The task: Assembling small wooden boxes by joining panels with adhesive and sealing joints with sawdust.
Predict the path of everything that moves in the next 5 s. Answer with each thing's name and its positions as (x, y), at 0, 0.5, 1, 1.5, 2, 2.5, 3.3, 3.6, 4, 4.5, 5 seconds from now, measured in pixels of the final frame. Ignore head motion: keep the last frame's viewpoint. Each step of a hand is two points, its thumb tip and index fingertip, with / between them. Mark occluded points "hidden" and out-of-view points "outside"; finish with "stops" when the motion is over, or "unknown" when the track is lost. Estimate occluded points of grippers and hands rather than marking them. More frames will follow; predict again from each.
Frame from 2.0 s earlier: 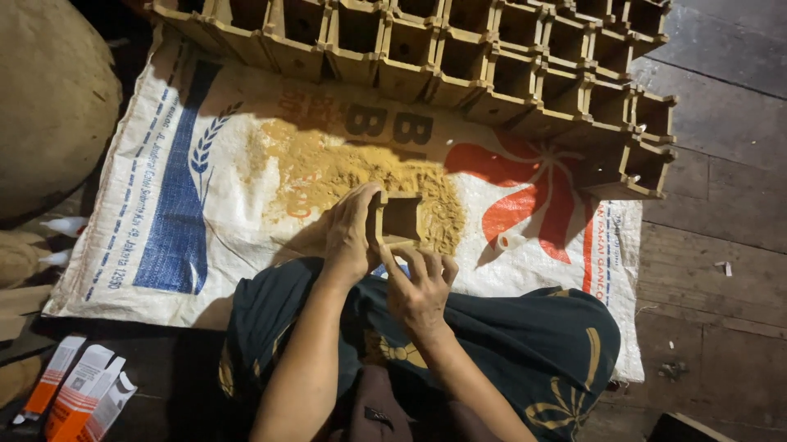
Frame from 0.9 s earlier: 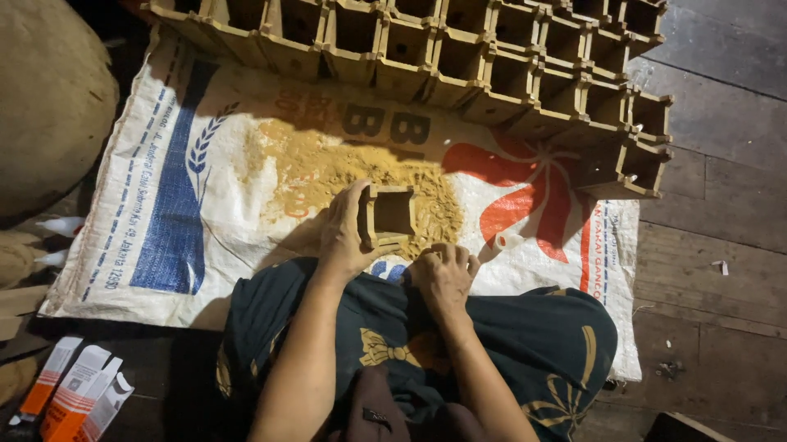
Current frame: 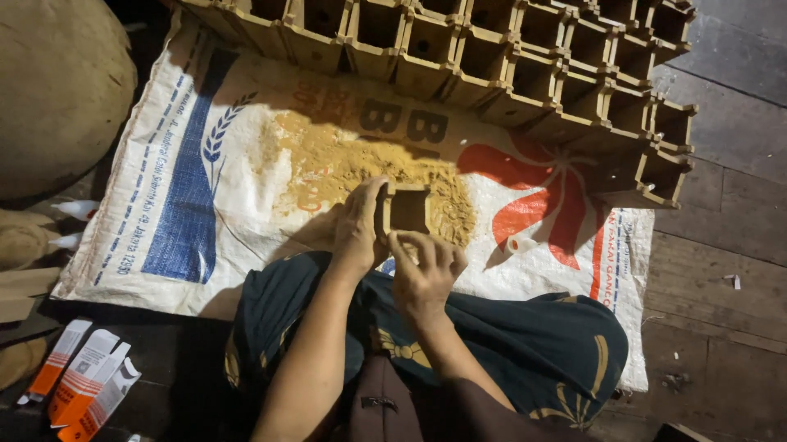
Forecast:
small white glue bottle: (515, 243) (515, 243) (515, 243) (515, 243) (521, 244) (457, 255) (448, 253) stops
left hand: (399, 231)/(384, 181) (386, 236)/(384, 180) (384, 234)/(383, 177) (405, 248)/(375, 174) stops
right hand: (398, 242)/(389, 240) (405, 260)/(389, 248) (410, 254)/(389, 242) (496, 261)/(523, 252) (510, 245)/(517, 244) (451, 261)/(461, 246) (446, 257)/(452, 246) stops

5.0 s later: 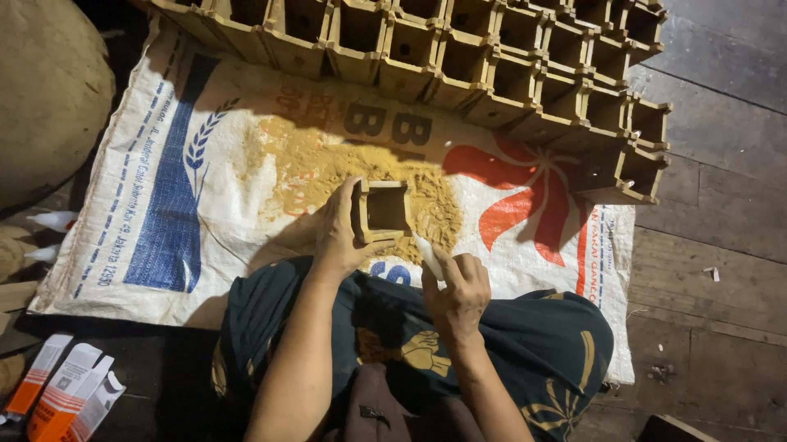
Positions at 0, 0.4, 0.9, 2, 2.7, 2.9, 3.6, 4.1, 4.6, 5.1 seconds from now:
small white glue bottle: (429, 255) (432, 254) (446, 221) (433, 213) (435, 211) (440, 214) (402, 211) (406, 212) (417, 249) (398, 259)
left hand: (395, 246)/(358, 177) (395, 245)/(359, 177) (394, 252)/(365, 180) (393, 250)/(363, 180) (393, 250)/(363, 180) (393, 249)/(364, 179) stops
right hand: (432, 261)/(434, 252) (433, 260)/(437, 252) (445, 227)/(450, 216) (432, 216)/(437, 208) (434, 218)/(440, 209) (438, 219)/(446, 210) (407, 215)/(409, 204) (414, 217)/(412, 206) (415, 253)/(423, 241) (399, 258)/(404, 250)

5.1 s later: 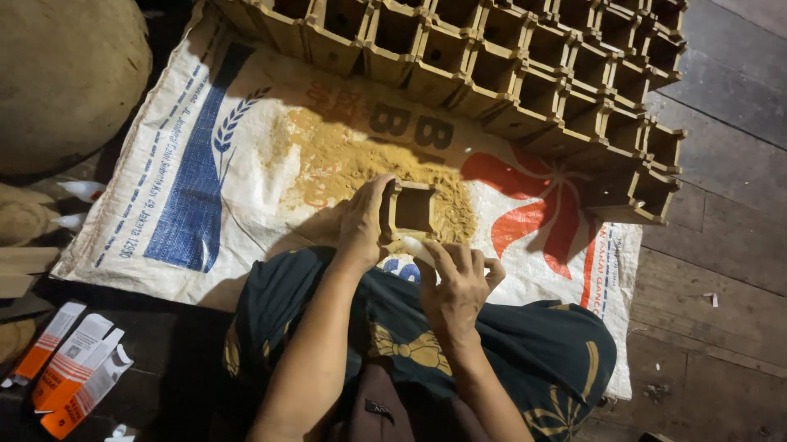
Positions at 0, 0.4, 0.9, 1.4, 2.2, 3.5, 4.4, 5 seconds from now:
small wooden box: (409, 212) (409, 212) (404, 206) (387, 203) (417, 239) (400, 214) stops
small white glue bottle: (419, 252) (421, 252) (515, 235) stops
left hand: (398, 244)/(395, 176) (397, 245)/(394, 174) (408, 238)/(374, 167) (378, 197)/(337, 175) (386, 217)/(391, 244) (391, 222)/(367, 239) (403, 230)/(369, 244) (402, 226)/(369, 241)
right hand: (419, 251)/(426, 243) (422, 252)/(428, 245) (505, 237)/(520, 234) (513, 241)/(553, 237) (455, 226)/(470, 197) (446, 211)/(448, 207) stops

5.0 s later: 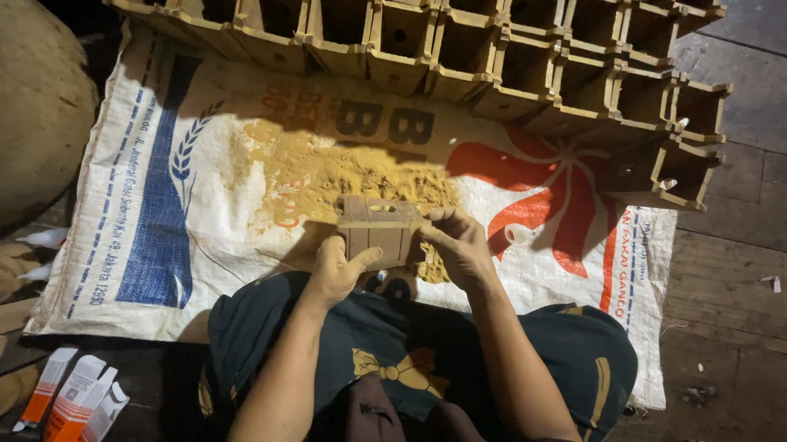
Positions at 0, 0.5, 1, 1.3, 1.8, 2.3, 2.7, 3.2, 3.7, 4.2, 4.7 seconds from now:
left hand: (377, 244)/(341, 265) (380, 251)/(353, 268) (367, 243)/(346, 258) (369, 245)/(351, 257) (379, 250)/(356, 261) (379, 251)/(359, 263) (375, 250)/(355, 259) (371, 249)/(356, 259) (385, 259)/(368, 262) (380, 260)/(372, 261) (386, 261)/(376, 259)
right hand: (418, 230)/(429, 216) (404, 234)/(427, 216) (421, 238)/(418, 236) (434, 217)/(436, 219) (385, 245)/(393, 217) (391, 249)/(399, 215) (428, 226)/(432, 232) (433, 233)/(427, 229) (402, 229)/(397, 224) (391, 249)/(394, 228) (395, 251)/(392, 228)

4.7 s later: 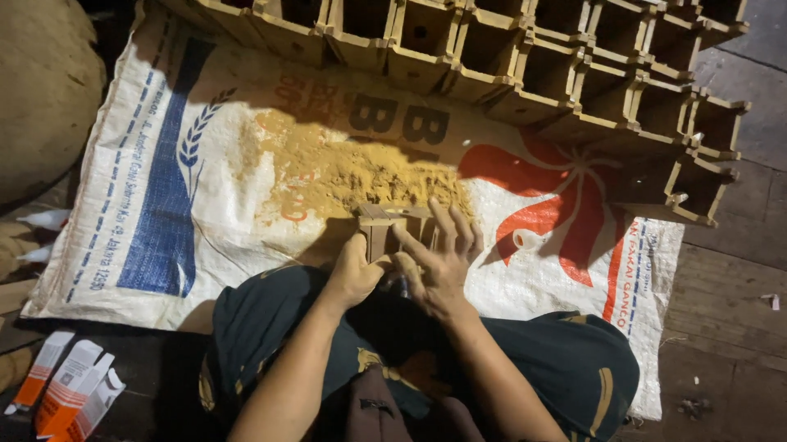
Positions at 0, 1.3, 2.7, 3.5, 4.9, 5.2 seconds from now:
left hand: (392, 260)/(382, 257) (393, 264)/(380, 265) (386, 251)/(365, 256) (381, 261)/(381, 259) (379, 265)/(380, 262) (384, 262)/(392, 257)
right hand: (404, 251)/(401, 227) (402, 230)/(406, 231) (443, 245)/(442, 244) (384, 221)/(391, 205) (385, 227)/(393, 224) (390, 222)/(396, 217)

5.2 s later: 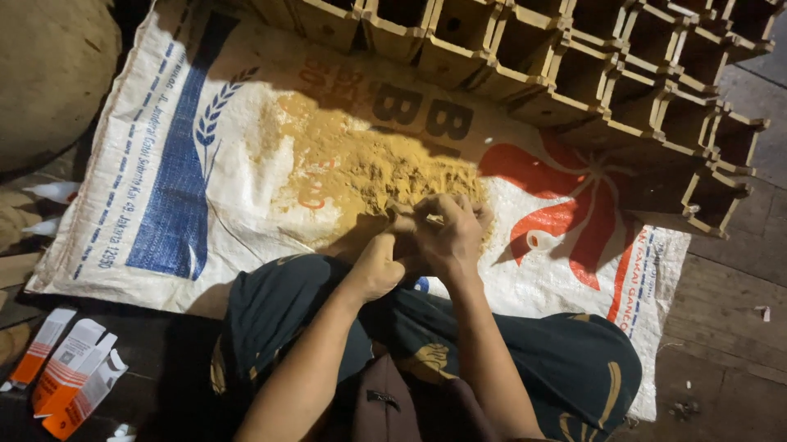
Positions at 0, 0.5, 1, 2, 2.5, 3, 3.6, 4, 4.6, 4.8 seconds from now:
small wooden box: (418, 237) (422, 231) (424, 231) (421, 229) (420, 229) (422, 230) (417, 228) (416, 229) (402, 219) (404, 219)
left hand: (407, 258)/(416, 254) (412, 254)/(394, 254) (409, 250)/(391, 253) (406, 248)/(387, 252) (405, 246)/(383, 253) (404, 248)/(389, 254) (403, 245)/(390, 252) (405, 248)/(390, 253) (401, 235)/(378, 243) (399, 241)/(384, 244)
right hand: (414, 217)/(421, 213) (473, 204)/(473, 202) (472, 219)/(474, 221) (476, 217)/(476, 213) (473, 234)/(473, 236) (469, 231)/(481, 216) (427, 246)/(442, 219) (418, 250)/(426, 218) (433, 255)/(441, 239) (423, 258)/(431, 253)

